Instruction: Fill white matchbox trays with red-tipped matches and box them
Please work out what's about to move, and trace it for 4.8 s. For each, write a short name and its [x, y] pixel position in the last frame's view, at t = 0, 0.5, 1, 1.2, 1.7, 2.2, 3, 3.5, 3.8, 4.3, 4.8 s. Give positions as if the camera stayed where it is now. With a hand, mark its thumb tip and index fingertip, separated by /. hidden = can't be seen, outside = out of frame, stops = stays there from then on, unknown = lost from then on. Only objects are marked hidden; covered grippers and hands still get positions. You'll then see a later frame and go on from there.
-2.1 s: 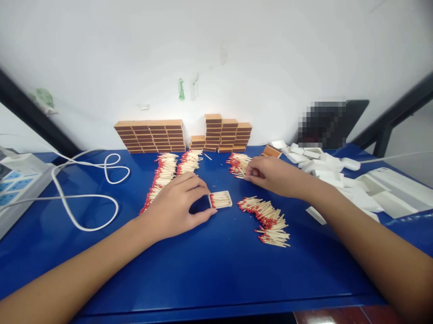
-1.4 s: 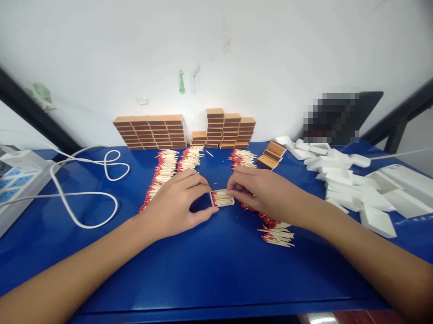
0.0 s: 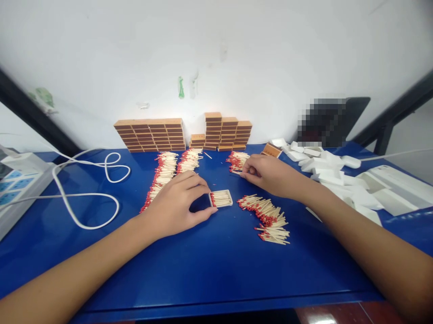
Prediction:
red-tipped match: [237, 172] [237, 172] [236, 174] [226, 187] [223, 193] hidden hidden hidden hidden hidden hidden
red-tipped match: hidden hidden hidden hidden hidden [242, 171] [220, 193] hidden hidden hidden hidden
right hand: [243, 173]/[248, 177] [242, 172]/[244, 176] [240, 172]/[244, 178] [230, 186]/[236, 191] [229, 194]/[233, 199] [249, 171]/[251, 175] [230, 196]/[233, 200] [247, 167]/[248, 171] [250, 170]/[251, 173] [244, 173]/[248, 177] [242, 172]/[247, 177]

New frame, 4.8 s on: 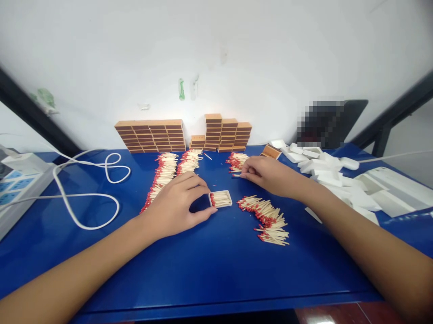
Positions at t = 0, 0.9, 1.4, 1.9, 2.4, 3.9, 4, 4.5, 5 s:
white matchbox tray: [221, 199] [221, 199] [221, 199] [222, 201] [222, 200] [220, 198] [219, 199] [219, 199] [215, 184]
left hand: [216, 207]/[213, 197] [216, 207]/[213, 196] [216, 208]/[213, 197] [216, 209]/[214, 198] [216, 208]/[214, 198] [215, 207]/[212, 197] [215, 208]/[211, 196] [214, 207]/[210, 197] [210, 193]/[205, 184]
right hand: [242, 173]/[247, 178] [238, 175]/[239, 176] [243, 172]/[244, 175] [242, 169]/[244, 174] [241, 174]/[244, 179] [263, 159]/[272, 161] [265, 157]/[275, 159] [261, 161]/[275, 162] [262, 167]/[269, 160]

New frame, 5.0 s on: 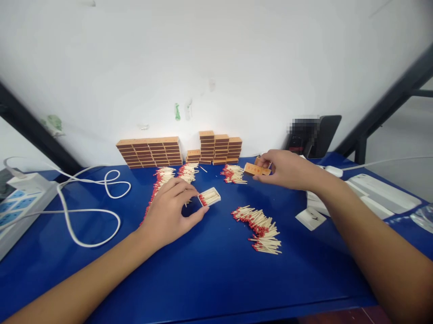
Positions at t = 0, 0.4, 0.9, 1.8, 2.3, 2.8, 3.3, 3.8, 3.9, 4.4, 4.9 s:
white matchbox tray: [210, 197] [206, 192] [208, 190] [207, 187] [209, 209] [199, 196] [188, 183] [196, 199] [196, 199] [196, 199] [190, 190]
orange matchbox sleeve: [256, 170] [225, 189] [222, 186] [220, 186] [212, 208] [210, 196] [197, 182] [204, 197] [205, 198] [205, 197] [198, 187]
left hand: [206, 206]/[201, 197] [203, 201]/[199, 192] [202, 201]/[200, 187] [200, 196]/[200, 185] [213, 226]/[206, 200] [201, 202]/[202, 191] [193, 191]/[187, 182] [203, 206]/[195, 194] [203, 205]/[195, 194] [204, 206]/[195, 195] [196, 195]/[188, 186]
right hand: [253, 179]/[260, 172] [231, 198]/[230, 188] [227, 193]/[225, 180] [222, 198]/[215, 181] [214, 216]/[199, 198] [214, 209]/[207, 189] [207, 185]/[210, 175] [198, 157]/[199, 157] [197, 156]/[199, 156] [195, 161]/[198, 155] [193, 157]/[198, 158]

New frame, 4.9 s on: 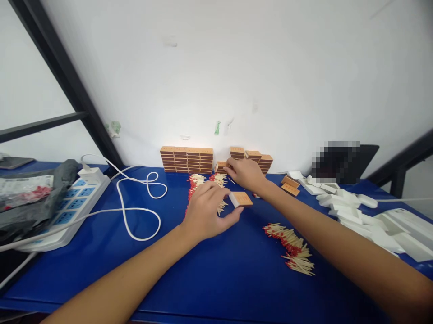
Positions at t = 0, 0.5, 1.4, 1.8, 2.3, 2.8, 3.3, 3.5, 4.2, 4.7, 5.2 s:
orange matchbox sleeve: [242, 199] [217, 171] [177, 147] [170, 144] [168, 146] [164, 147] [170, 175] [169, 173] [169, 173] [171, 172] [174, 172]
left hand: [240, 205]/[232, 196] [215, 179]/[209, 168] [166, 150]/[159, 143] [170, 157]/[167, 148] [171, 160]/[163, 148] [150, 164]/[147, 153] [161, 176]/[159, 172] [166, 178]/[160, 173] [164, 177]/[159, 173] [208, 179]/[203, 177] [226, 198]/[225, 198]
right hand: [226, 167]/[229, 169] [222, 167]/[219, 172] [182, 140]/[186, 141] [169, 140]/[174, 143] [169, 150]/[172, 144] [166, 154]/[170, 145] [171, 180]/[173, 173] [172, 177]/[173, 173] [177, 174]/[178, 173] [283, 172]/[284, 175] [306, 176]/[312, 177]

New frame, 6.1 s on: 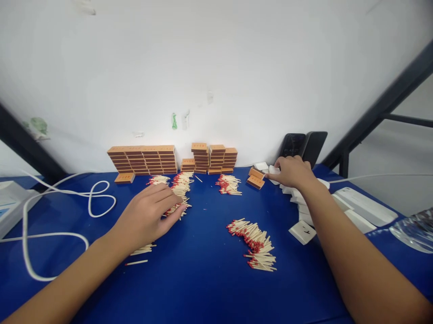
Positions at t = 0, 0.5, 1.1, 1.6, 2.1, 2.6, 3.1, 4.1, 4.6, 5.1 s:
white matchbox tray: [274, 171] [272, 171] [215, 184] [197, 213] [193, 213] [200, 222] [201, 224] [201, 226] [203, 221] [202, 219]
red-tipped match: hidden hidden hidden hidden hidden hidden hidden [235, 197] [233, 200] [204, 221]
left hand: [183, 204]/[183, 207] [182, 204]/[183, 207] [189, 211]/[189, 189] [196, 223]/[189, 212] [193, 225]/[183, 212] [200, 236]/[190, 219] [199, 235]/[195, 219] [197, 235]/[198, 222] [199, 229]/[197, 217] [201, 227]/[198, 212]
right hand: [265, 174]/[275, 168] [265, 175]/[273, 171] [215, 186]/[209, 178] [199, 215]/[196, 211] [199, 178]/[202, 183] [236, 197]/[240, 201] [239, 195]/[240, 199] [241, 194]/[243, 199] [235, 197]/[239, 202] [212, 219]/[211, 221]

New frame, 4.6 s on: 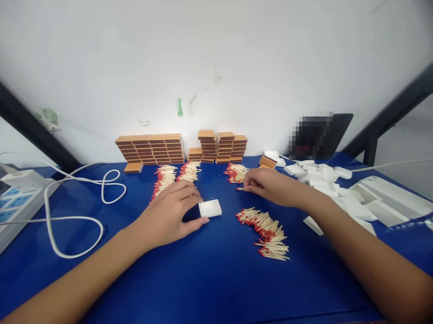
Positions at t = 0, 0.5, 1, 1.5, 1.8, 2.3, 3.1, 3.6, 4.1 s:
red-tipped match: [242, 189] [212, 209] [211, 212] stops
red-tipped match: hidden hidden [243, 182] [244, 184] [234, 186] [216, 206] [212, 211] stops
right hand: [244, 186]/[248, 191] [220, 207]/[219, 209] [249, 177]/[249, 177] [249, 183]/[253, 186] [239, 188]/[243, 192] [224, 206]/[226, 208] [247, 178]/[249, 181] [249, 186]/[252, 188] [248, 190]/[250, 190]

